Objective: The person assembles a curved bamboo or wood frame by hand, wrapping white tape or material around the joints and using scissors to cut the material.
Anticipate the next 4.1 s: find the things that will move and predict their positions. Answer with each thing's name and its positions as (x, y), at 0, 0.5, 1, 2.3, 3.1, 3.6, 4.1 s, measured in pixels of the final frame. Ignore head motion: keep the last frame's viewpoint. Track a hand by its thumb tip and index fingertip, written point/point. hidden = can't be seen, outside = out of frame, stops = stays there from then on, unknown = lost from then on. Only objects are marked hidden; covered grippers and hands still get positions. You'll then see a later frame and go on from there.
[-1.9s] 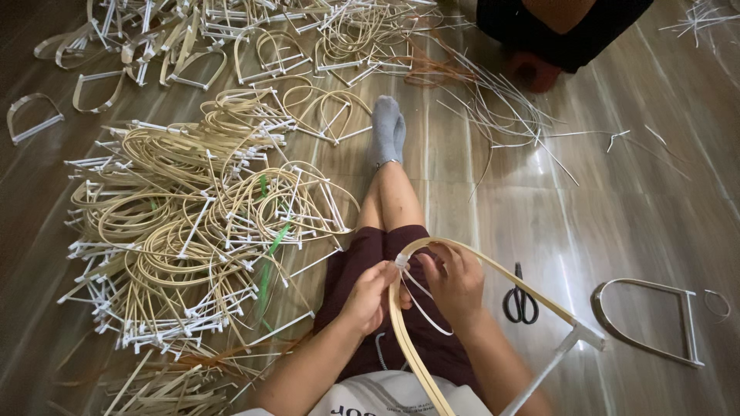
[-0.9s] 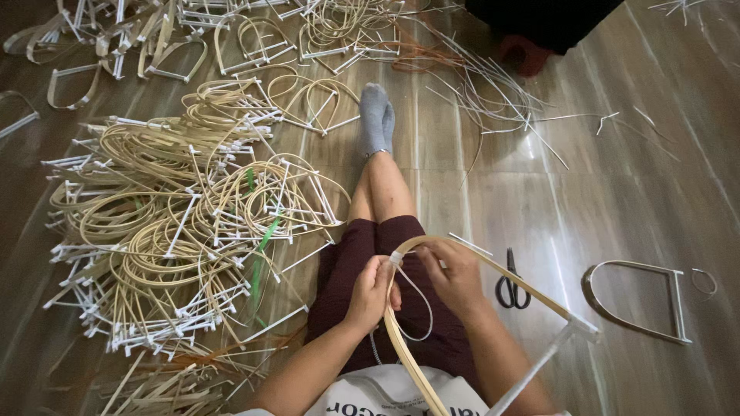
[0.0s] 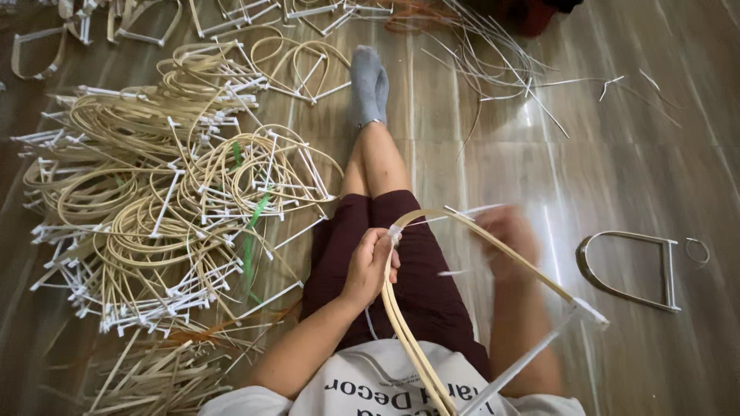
curved bamboo frame with white crossbar: (476, 300) (491, 328) (348, 270) (300, 270) (337, 267) (346, 278) (370, 264)
black scissors: (510, 258) (510, 258) (510, 258) (409, 260) (465, 287) (505, 269) (505, 269)
white binding strip: (451, 213) (480, 232) (395, 199) (397, 223) (395, 217) (395, 217) (409, 214)
left hand: (389, 235)/(399, 240) (416, 252)/(427, 250) (360, 253)/(368, 250) (381, 272)/(393, 277) (368, 302)/(375, 307) (356, 290)/(363, 291) (302, 236)/(301, 223)
right hand: (512, 211)/(487, 222) (525, 170)/(506, 173) (537, 247)/(520, 252) (414, 288)/(416, 260) (468, 311)/(467, 306) (407, 263)/(393, 254) (442, 235)/(437, 228)

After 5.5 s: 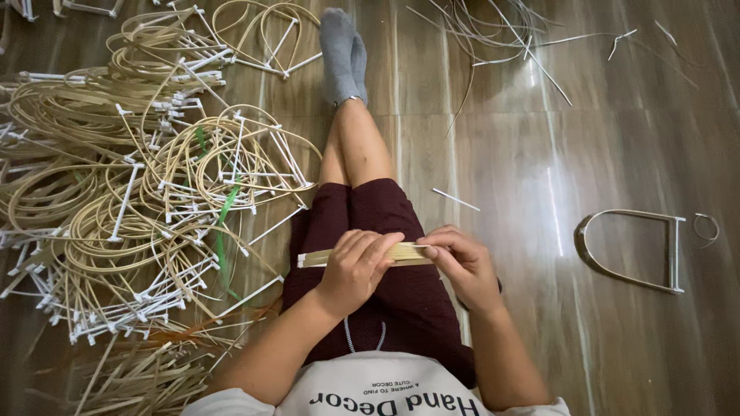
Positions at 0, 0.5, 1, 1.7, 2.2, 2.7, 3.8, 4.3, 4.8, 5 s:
curved bamboo frame with white crossbar: (376, 254) (377, 239) (377, 238) (378, 240) (379, 247) (380, 249) (377, 255) (380, 255) (377, 240) (378, 241)
white binding strip: (421, 245) (439, 254) (409, 260) (409, 273) (410, 241) (410, 231) (437, 244) (416, 236) (395, 235) (400, 237)
left hand: (397, 260)/(398, 233) (392, 236)/(394, 220) (396, 233)/(393, 210) (396, 236)/(393, 217) (406, 244)/(406, 227) (411, 247)/(407, 227) (422, 258)/(414, 237) (420, 257)/(418, 236) (395, 232)/(389, 217) (399, 238)/(394, 216)
right hand: (430, 251)/(422, 246) (445, 259)/(441, 246) (411, 238)/(398, 240) (397, 254)/(392, 258) (408, 258)/(403, 257) (414, 209)/(411, 222) (434, 246)/(423, 245) (409, 209)/(411, 221) (392, 260)/(392, 231) (404, 253)/(396, 252)

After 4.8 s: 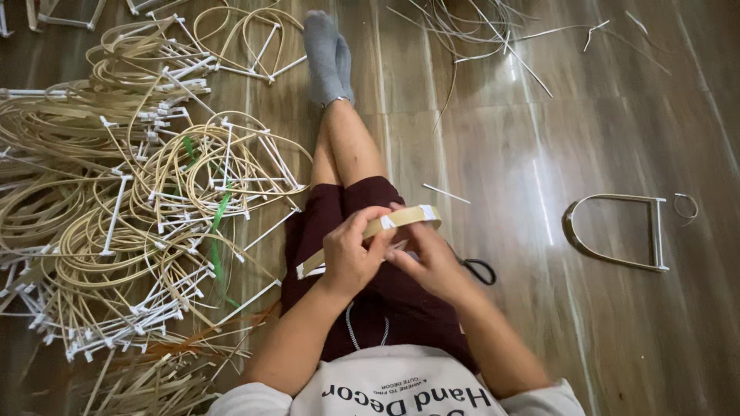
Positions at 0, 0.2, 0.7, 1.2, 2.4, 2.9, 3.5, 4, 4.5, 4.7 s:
curved bamboo frame with white crossbar: (372, 235) (374, 236) (381, 253) (375, 229) (376, 253) (372, 253) (371, 257) (368, 234) (419, 262) (435, 269)
white binding strip: (391, 229) (396, 230) (420, 228) (380, 220) (418, 230) (412, 228) (412, 238) (378, 229) (376, 197) (379, 197)
left hand: (390, 226)/(383, 211) (394, 232)/(388, 210) (426, 260)/(415, 236) (380, 220)/(374, 201) (423, 256)/(412, 231) (413, 249)/(401, 233) (421, 257)/(411, 234) (383, 230)/(383, 210) (345, 173)/(359, 166) (367, 188)/(376, 186)
right hand: (389, 254)/(387, 225) (400, 246)/(392, 246) (416, 201)/(410, 211) (433, 243)/(412, 237) (411, 205)/(411, 210) (412, 217)/(405, 216) (411, 214)/(409, 217) (427, 204)/(406, 231) (386, 214)/(384, 200) (394, 218)/(392, 219)

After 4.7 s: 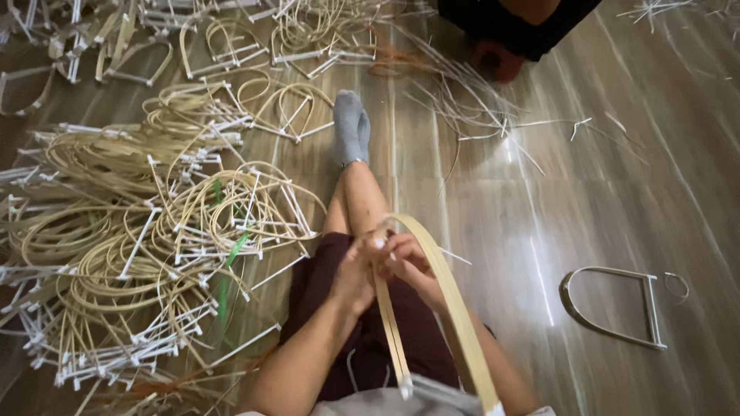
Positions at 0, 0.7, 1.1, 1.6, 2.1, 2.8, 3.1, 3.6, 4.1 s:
white binding strip: (383, 244) (416, 280) (406, 263) (410, 266) (411, 270) (406, 268) (405, 265) (402, 267) (399, 267)
left hand: (371, 238)/(379, 237) (390, 257)/(402, 267) (393, 259)/(406, 267) (392, 259)/(411, 264) (399, 263)/(415, 267) (400, 263)/(414, 263) (391, 253)/(405, 260) (390, 255)/(404, 264) (385, 255)/(402, 258)
right hand: (395, 264)/(393, 265) (421, 275)/(418, 264) (408, 280)/(410, 269) (419, 273)/(420, 263) (421, 270)/(425, 261) (411, 276)/(413, 265) (385, 301)/(399, 281) (394, 283)/(392, 281) (400, 281)/(401, 279)

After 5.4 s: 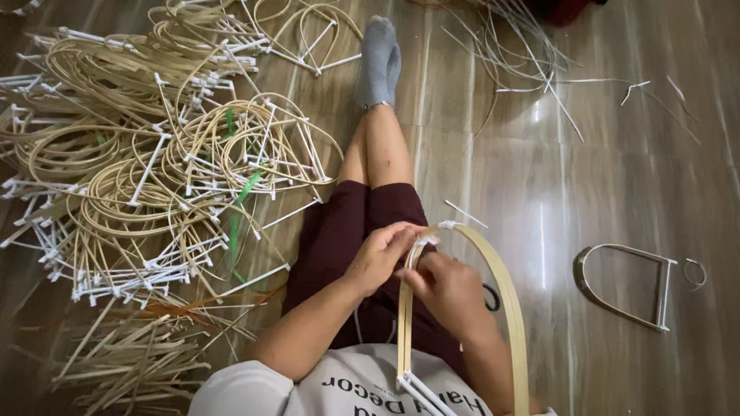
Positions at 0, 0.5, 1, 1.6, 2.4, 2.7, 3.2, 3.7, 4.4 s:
curved bamboo frame with white crossbar: (459, 324) (455, 316) (455, 308) (458, 309) (450, 294) (291, 271) (299, 271) (311, 274) (328, 279)
black scissors: (490, 297) (490, 297) (490, 297) (490, 297) (490, 297) (490, 297) (490, 297) (451, 274) (422, 259)
white binding strip: (421, 246) (425, 253) (416, 244) (419, 243) (388, 223) (378, 217) (372, 208) (390, 221) (418, 207)
left hand: (411, 229)/(429, 233) (418, 236)/(429, 237) (405, 225)/(426, 236) (411, 228)/(428, 238) (416, 236)/(425, 238) (355, 192)/(366, 194) (324, 182)/(339, 171) (363, 196)/(357, 188) (388, 207)/(383, 197)
right hand: (400, 275)/(421, 272) (433, 273)/(443, 275) (408, 274)/(407, 262) (424, 268)/(417, 265) (434, 256)/(432, 252) (451, 264)/(456, 254) (457, 318)/(471, 311) (448, 288)/(451, 270) (404, 270)/(404, 278)

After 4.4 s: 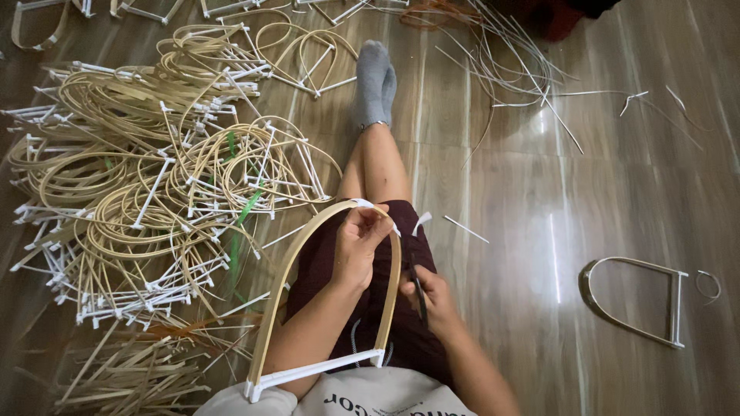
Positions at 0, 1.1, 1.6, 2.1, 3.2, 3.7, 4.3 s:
curved bamboo frame with white crossbar: (330, 295) (362, 297) (383, 279) (388, 285) (390, 282) (390, 274) (383, 248)
black scissors: (415, 283) (470, 274) stops
left hand: (389, 222)/(384, 211) (392, 252)/(397, 238) (415, 267)/(420, 250) (416, 301)/(424, 286) (418, 291)/(415, 273) (413, 283)/(414, 261) (376, 249)/(375, 250)
right hand: (406, 284)/(407, 292) (448, 257)/(442, 231) (425, 289)/(426, 268) (436, 305)/(439, 324) (442, 302)/(440, 277) (446, 285)/(434, 270) (441, 182)/(456, 169)

